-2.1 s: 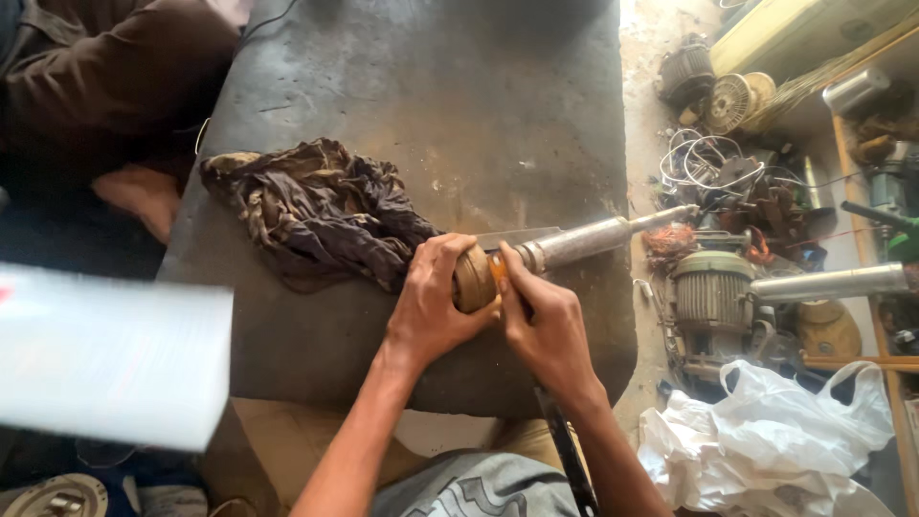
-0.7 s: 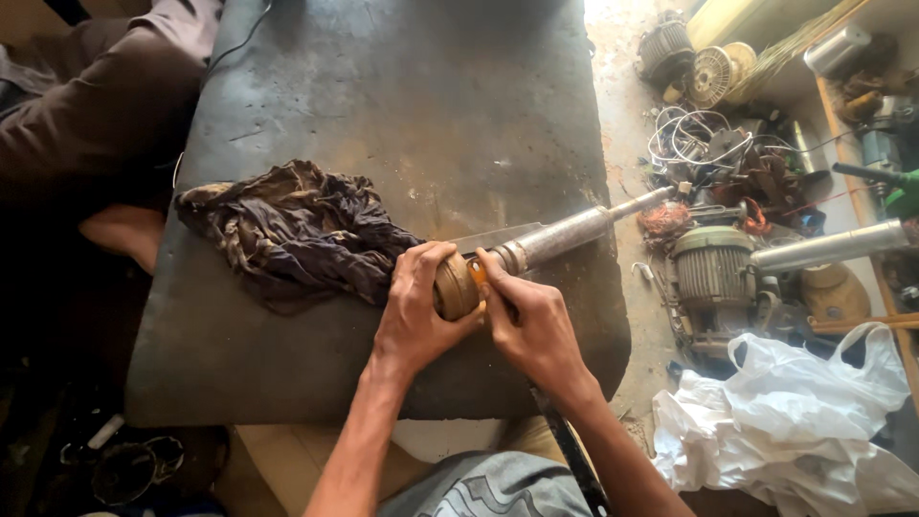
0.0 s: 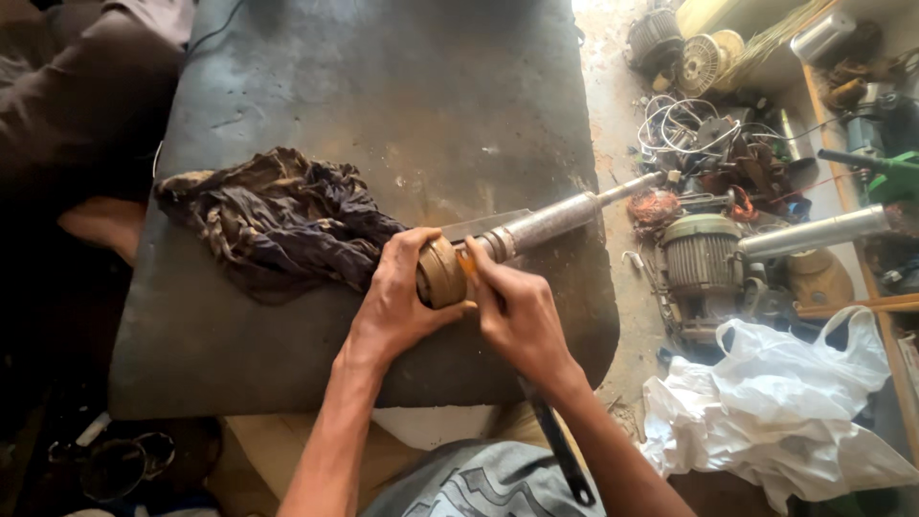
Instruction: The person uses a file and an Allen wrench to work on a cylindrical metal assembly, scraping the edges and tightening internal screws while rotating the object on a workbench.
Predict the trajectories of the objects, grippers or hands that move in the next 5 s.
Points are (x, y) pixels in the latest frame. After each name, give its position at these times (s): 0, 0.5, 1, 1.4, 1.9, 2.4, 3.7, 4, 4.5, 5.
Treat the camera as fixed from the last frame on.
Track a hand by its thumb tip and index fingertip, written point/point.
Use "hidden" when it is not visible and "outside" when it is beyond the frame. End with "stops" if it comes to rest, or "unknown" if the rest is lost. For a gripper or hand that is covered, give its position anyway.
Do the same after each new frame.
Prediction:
orange and black hacksaw blade: (528, 389) (513, 382) (507, 364) (523, 391) (536, 377) (450, 253) (457, 253) (475, 285) (465, 274) (531, 402)
right hand: (480, 281)/(472, 234) (471, 276)/(465, 229) (466, 260)/(463, 219) (482, 284)/(481, 244) (474, 276)/(461, 226) (476, 276)/(450, 231) (477, 272)/(457, 225) (493, 300)/(475, 254) (486, 298)/(464, 245) (484, 301)/(471, 252)

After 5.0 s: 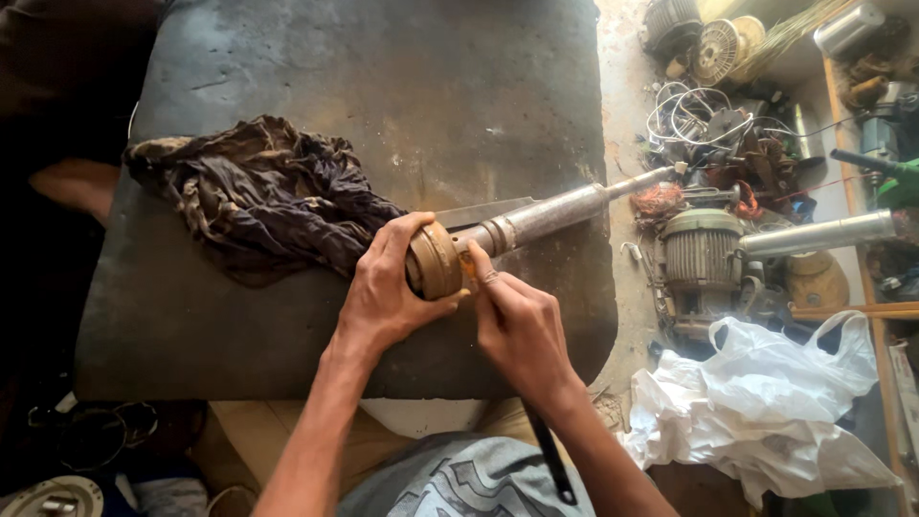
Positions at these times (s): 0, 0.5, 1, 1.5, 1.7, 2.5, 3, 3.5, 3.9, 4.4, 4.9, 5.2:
orange and black hacksaw blade: (523, 398) (516, 395) (503, 384) (518, 386) (515, 383) (527, 398) (514, 378) (533, 390) (522, 380) (513, 378) (514, 381) (507, 367)
right hand: (480, 288)/(471, 235) (473, 278)/(470, 230) (465, 262)/(465, 217) (477, 269)/(473, 221) (473, 271)/(470, 223) (471, 268)/(464, 220) (467, 263)/(462, 219) (469, 265)/(454, 219) (478, 267)/(474, 223) (470, 266)/(462, 217) (480, 272)/(481, 230) (465, 256)/(462, 212)

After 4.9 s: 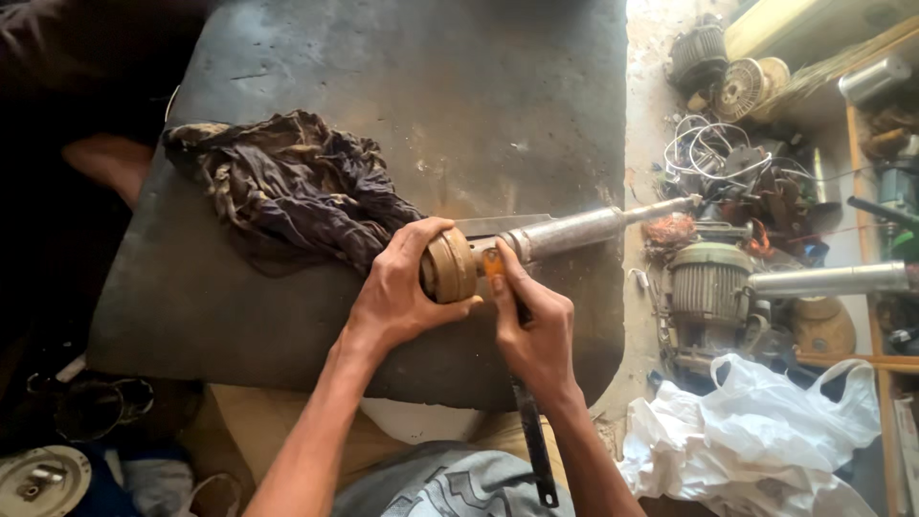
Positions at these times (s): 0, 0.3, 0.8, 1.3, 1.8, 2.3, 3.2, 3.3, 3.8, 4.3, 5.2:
orange and black hacksaw blade: (521, 388) (514, 374) (517, 390) (525, 413) (520, 421) (543, 389) (577, 314) (579, 336) (566, 332) (570, 368) (576, 372)
right hand: (496, 278)/(502, 237) (483, 261)/(484, 218) (483, 270)/(485, 223) (492, 296)/(491, 246) (483, 310)/(481, 267) (481, 262)/(470, 211) (507, 289)/(471, 227) (510, 297)/(473, 240) (495, 288)/(476, 226) (503, 280)/(503, 232) (497, 300)/(486, 253)

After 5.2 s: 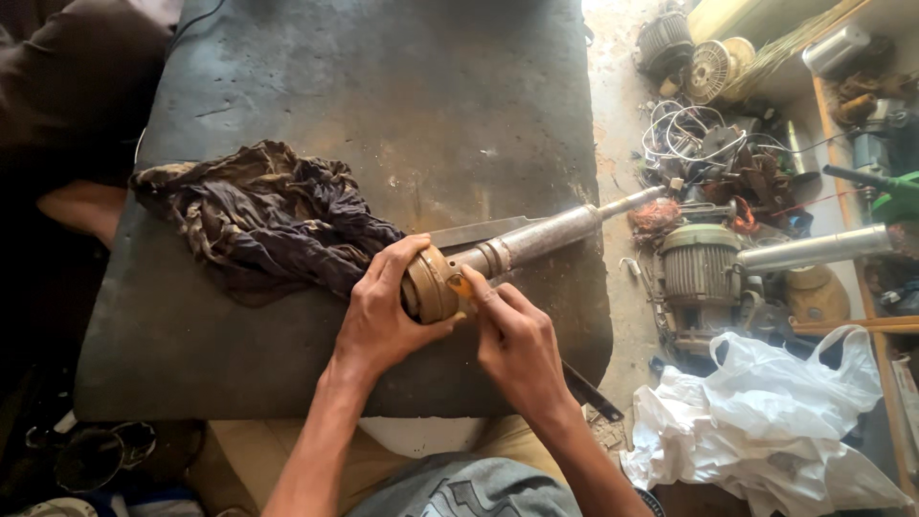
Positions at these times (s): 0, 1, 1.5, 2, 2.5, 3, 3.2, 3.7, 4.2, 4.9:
orange and black hacksaw blade: (566, 372) (559, 340) (558, 351) (487, 305) (475, 302) (525, 426) (519, 413) (518, 409) (521, 412) (544, 432)
left hand: (454, 317)/(425, 237) (455, 319)/(425, 239) (454, 317)/(425, 239) (453, 322)/(434, 246) (453, 324)/(434, 251) (452, 322)/(438, 255) (451, 322)/(437, 255) (450, 323)/(436, 254) (450, 321)/(433, 252) (439, 298)/(437, 222)
right hand: (482, 308)/(465, 263) (475, 281)/(457, 231) (474, 283)/(459, 234) (489, 326)/(490, 273) (475, 320)/(478, 269) (479, 307)/(480, 257) (472, 299)/(471, 250) (470, 296)/(467, 249) (463, 290)/(460, 243) (508, 329)/(512, 287)

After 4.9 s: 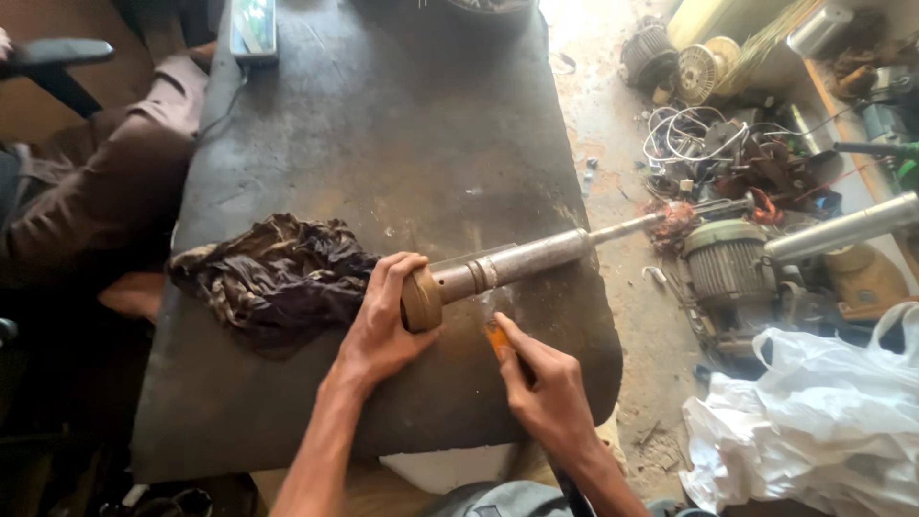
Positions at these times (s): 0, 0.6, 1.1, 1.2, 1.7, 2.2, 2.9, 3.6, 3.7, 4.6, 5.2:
cylindrical metal shaft assembly: (515, 263) (516, 258) (517, 252) (516, 245) (504, 245) (512, 249) (512, 242) (514, 241) (512, 241) (514, 244) (517, 247)
orange and black hacksaw blade: (547, 448) (599, 288) (625, 316) (623, 302) (583, 232) (563, 289) (497, 299) (501, 365) stops
left hand: (437, 329)/(423, 258) (444, 314)/(416, 250) (448, 310)/(424, 252) (451, 314)/(426, 254) (448, 313)/(424, 258) (446, 307)/(418, 250) (445, 305)/(414, 250) (448, 294)/(404, 240) (446, 291)/(402, 238) (445, 306)/(411, 242) (445, 312)/(412, 244)
right hand: (501, 350)/(499, 309) (578, 291)/(604, 258) (600, 220)/(600, 226) (598, 209)/(603, 200) (576, 242)/(581, 222) (544, 273)/(558, 248) (503, 295)/(489, 275) (469, 277)/(470, 251) (471, 278)/(471, 252) (443, 266)/(440, 248) (444, 268)/(442, 249)

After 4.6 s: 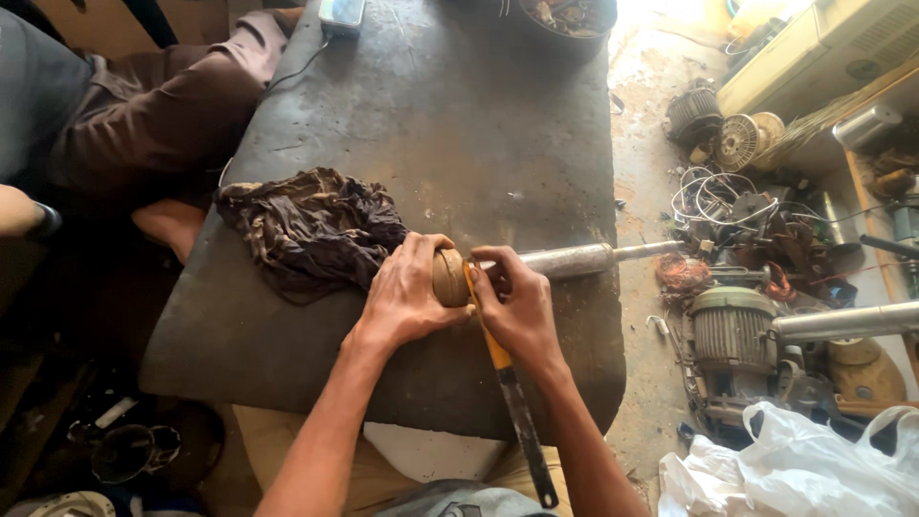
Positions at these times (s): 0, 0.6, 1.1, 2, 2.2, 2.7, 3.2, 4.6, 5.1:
orange and black hacksaw blade: (510, 383) (516, 383) (545, 429) (544, 277) (508, 297) (572, 344) (561, 345) (559, 365) (560, 359)
left hand: (466, 311)/(448, 243) (466, 316)/(448, 244) (462, 315)/(446, 242) (461, 260)/(444, 235) (453, 245)/(452, 241) (445, 256)/(453, 257) stops
right hand: (474, 269)/(475, 252) (475, 271)/(477, 253) (480, 282)/(477, 267) (548, 287)/(543, 250) (501, 303)/(495, 263) (493, 286)/(474, 255) (488, 282)/(474, 253) (486, 298)/(479, 274) (486, 291)/(481, 269)

